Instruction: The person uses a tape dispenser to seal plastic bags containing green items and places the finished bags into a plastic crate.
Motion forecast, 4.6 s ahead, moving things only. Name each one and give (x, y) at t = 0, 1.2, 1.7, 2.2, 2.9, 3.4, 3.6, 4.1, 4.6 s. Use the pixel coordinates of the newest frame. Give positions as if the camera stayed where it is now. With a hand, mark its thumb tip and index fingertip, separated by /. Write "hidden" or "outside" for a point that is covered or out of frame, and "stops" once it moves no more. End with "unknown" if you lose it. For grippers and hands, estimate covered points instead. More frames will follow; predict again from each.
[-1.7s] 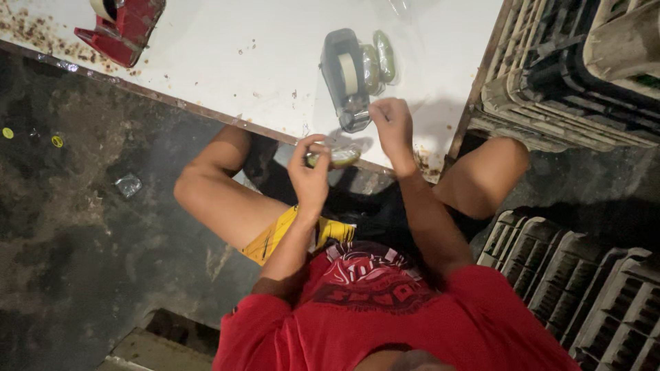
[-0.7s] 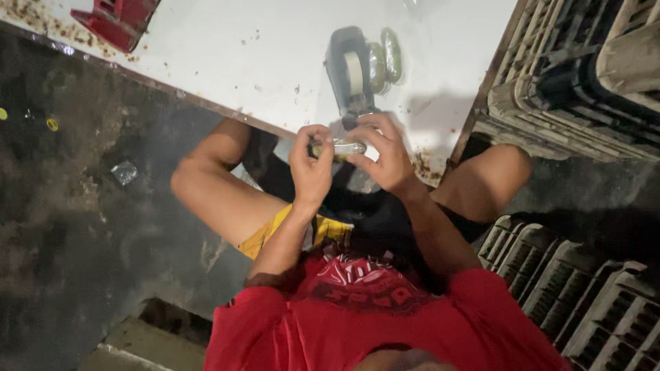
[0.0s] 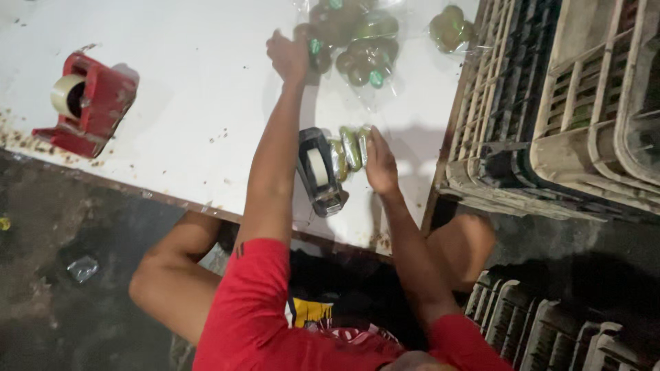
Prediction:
clear bag of green fruit: (312, 50) (328, 246) (326, 242) (330, 243) (323, 226) (313, 230) (295, 232) (295, 232) (302, 230)
left hand: (307, 37)/(290, 32) (318, 248)/(337, 244) (308, 229)/(315, 226) (328, 241)/(326, 224) (322, 233)/(316, 221) (304, 239)/(302, 231) (283, 240)/(280, 233) (280, 236)/(277, 231) (285, 241)/(283, 235)
right hand: (369, 143)/(375, 128) (345, 225)/(341, 232) (340, 241)/(339, 241) (339, 237)/(345, 231) (337, 236)/(336, 229) (349, 210)/(349, 212) (332, 196)/(336, 197) (330, 218)/(338, 220) (322, 243)/(327, 239)

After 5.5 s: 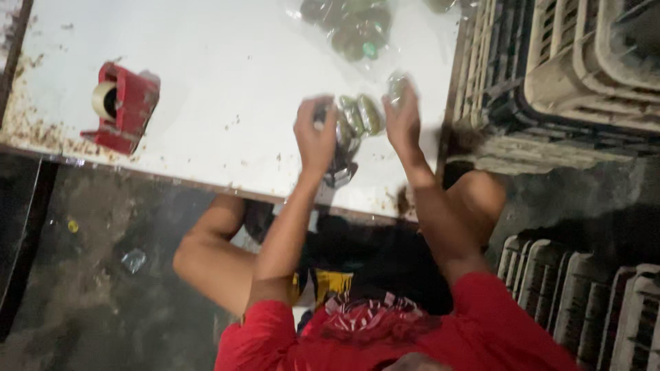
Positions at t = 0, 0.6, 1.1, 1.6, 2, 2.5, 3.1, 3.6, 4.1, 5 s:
clear bag of green fruit: (397, 91) (378, 116) stops
clear bag of green fruit: hidden (316, 3) (343, 178) (338, 219) (336, 231) (335, 219) (337, 223) (336, 217) (330, 212) (347, 222)
left hand: (337, 111)/(334, 100) (365, 17)/(364, 9) (331, 157)/(321, 139) (321, 232)/(322, 223) (301, 235)/(325, 229) (305, 209)/(312, 204) (312, 213)/(314, 204) (321, 229)/(318, 217) (317, 223)/(310, 215) (330, 221)/(331, 202)
right hand: (383, 101)/(402, 80) (373, 93)/(406, 64) (353, 171)/(355, 152) (350, 207)/(350, 212) (339, 214)/(331, 215) (334, 219)/(333, 220) (332, 222)/(331, 223) (333, 218)/(330, 211) (332, 223)/(332, 217) (324, 185)/(327, 186)

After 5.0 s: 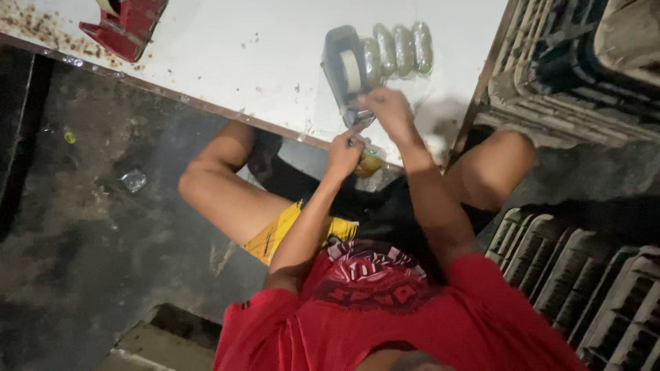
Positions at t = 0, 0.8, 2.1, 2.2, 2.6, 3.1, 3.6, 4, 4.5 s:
clear bag of green fruit: (366, 160) (353, 151) (454, 36) (446, 36) stops
clear bag of green fruit: hidden hidden outside outside (370, 4) (382, 142) (382, 140) (378, 152) (371, 153)
left hand: (361, 144)/(364, 123) (342, 138)/(339, 127) outside outside (351, 6)/outside (375, 118)/(380, 118) (366, 124)/(370, 115) (372, 118)/(376, 114) (372, 134)/(366, 118)
right hand: (362, 101)/(364, 105) (362, 152)/(365, 128) outside outside outside (401, 112)/(400, 118) (388, 141)/(385, 127) (392, 132)/(390, 130) (388, 129)/(385, 125)

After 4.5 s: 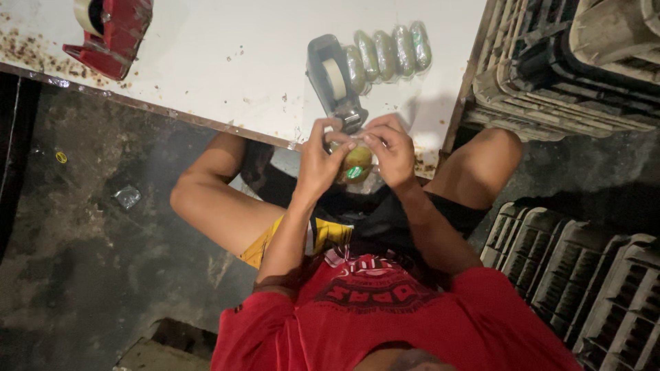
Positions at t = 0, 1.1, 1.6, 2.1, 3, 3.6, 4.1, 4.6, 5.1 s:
clear bag of green fruit: (354, 163) (357, 167) (334, 169) (340, 168) (437, 10) (433, 40) stops
clear bag of green fruit: hidden hidden hidden hidden outside outside (374, 135) (361, 160) (357, 172)
left hand: (352, 145)/(345, 130) (338, 153)/(341, 143) (311, 157)/(313, 152) (327, 156)/(321, 147) outside outside (378, 84)/(387, 90) (349, 136)/(351, 142) (352, 164)/(351, 151)
right hand: (368, 138)/(364, 134) (346, 116)/(351, 118) (345, 168)/(344, 164) (348, 172)/(347, 157) outside outside (404, 76)/(400, 86) (376, 154)/(370, 152) (366, 160)/(371, 149)

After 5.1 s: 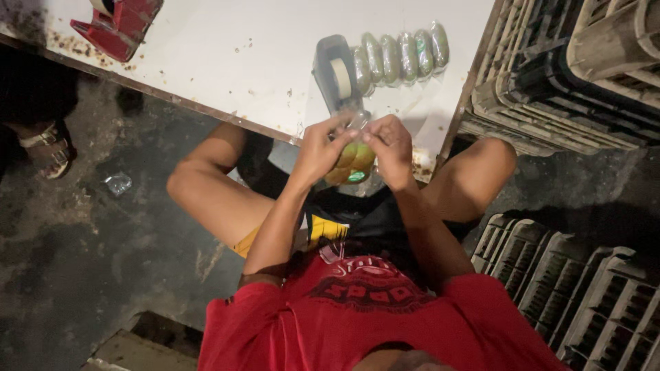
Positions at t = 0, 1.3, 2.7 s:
clear bag of green fruit: (351, 162) (328, 162) (491, 25)
left hand: (354, 133)/(354, 121) (314, 153)/(311, 145) (400, 82)/(391, 8)
right hand: (367, 135)/(372, 124) (345, 112)/(348, 114) (480, 24)/(494, 15)

